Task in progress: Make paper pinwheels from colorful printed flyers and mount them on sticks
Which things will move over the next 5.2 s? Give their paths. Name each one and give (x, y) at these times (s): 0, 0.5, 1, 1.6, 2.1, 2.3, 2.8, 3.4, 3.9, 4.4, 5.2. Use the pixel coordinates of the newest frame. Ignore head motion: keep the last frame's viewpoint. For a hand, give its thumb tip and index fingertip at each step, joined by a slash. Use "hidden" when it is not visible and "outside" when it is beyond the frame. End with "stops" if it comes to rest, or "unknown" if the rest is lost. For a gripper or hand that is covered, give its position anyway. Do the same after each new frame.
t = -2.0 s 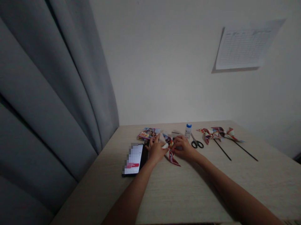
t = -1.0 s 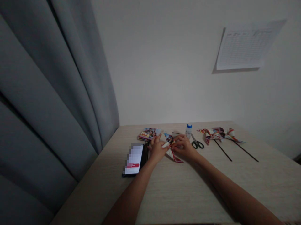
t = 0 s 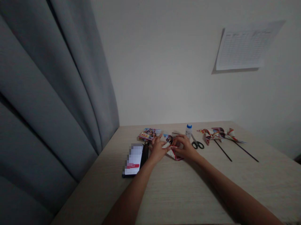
right hand: (173, 148)/(174, 145) (173, 148)/(172, 140) (172, 149)/(170, 141) (171, 150)/(170, 144) (171, 151)/(171, 145) (171, 150)/(171, 145) (171, 148)/(171, 146) (171, 148)/(172, 148) (173, 148)/(172, 149) (173, 148)/(171, 146) (174, 149)/(171, 143)

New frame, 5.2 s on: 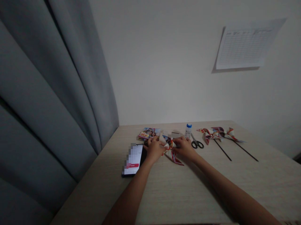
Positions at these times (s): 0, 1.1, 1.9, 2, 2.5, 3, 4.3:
thin black stick: hidden (147, 161) (149, 163) (149, 164) (155, 162) (156, 159) (154, 154)
left hand: (166, 148)/(165, 147) (149, 148)/(149, 146) (151, 154)/(148, 147) (153, 156)/(149, 147) (159, 153)/(156, 147) (159, 151)/(156, 147) (156, 150)/(156, 146)
right hand: (173, 148)/(171, 143) (176, 148)/(174, 146) (180, 145)/(177, 144) (179, 146)/(177, 144) (177, 146)/(176, 145) (176, 150)/(175, 147) (172, 152)/(171, 144)

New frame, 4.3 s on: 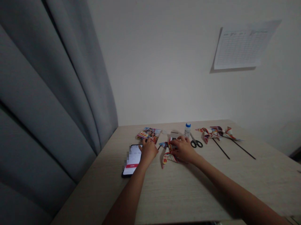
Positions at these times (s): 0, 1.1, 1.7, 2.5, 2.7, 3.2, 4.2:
colorful paper pinwheel: (171, 151) (175, 152) (177, 150) stops
thin black stick: (153, 154) (154, 148) (158, 145) (164, 146) stops
left hand: (155, 150)/(156, 146) (156, 145)/(156, 145) (162, 145)/(162, 143) (169, 146)/(171, 145) stops
right hand: (172, 152)/(170, 144) (178, 148)/(174, 147) (182, 144)/(178, 145) (185, 147)/(179, 146) (183, 147)/(179, 145) stops

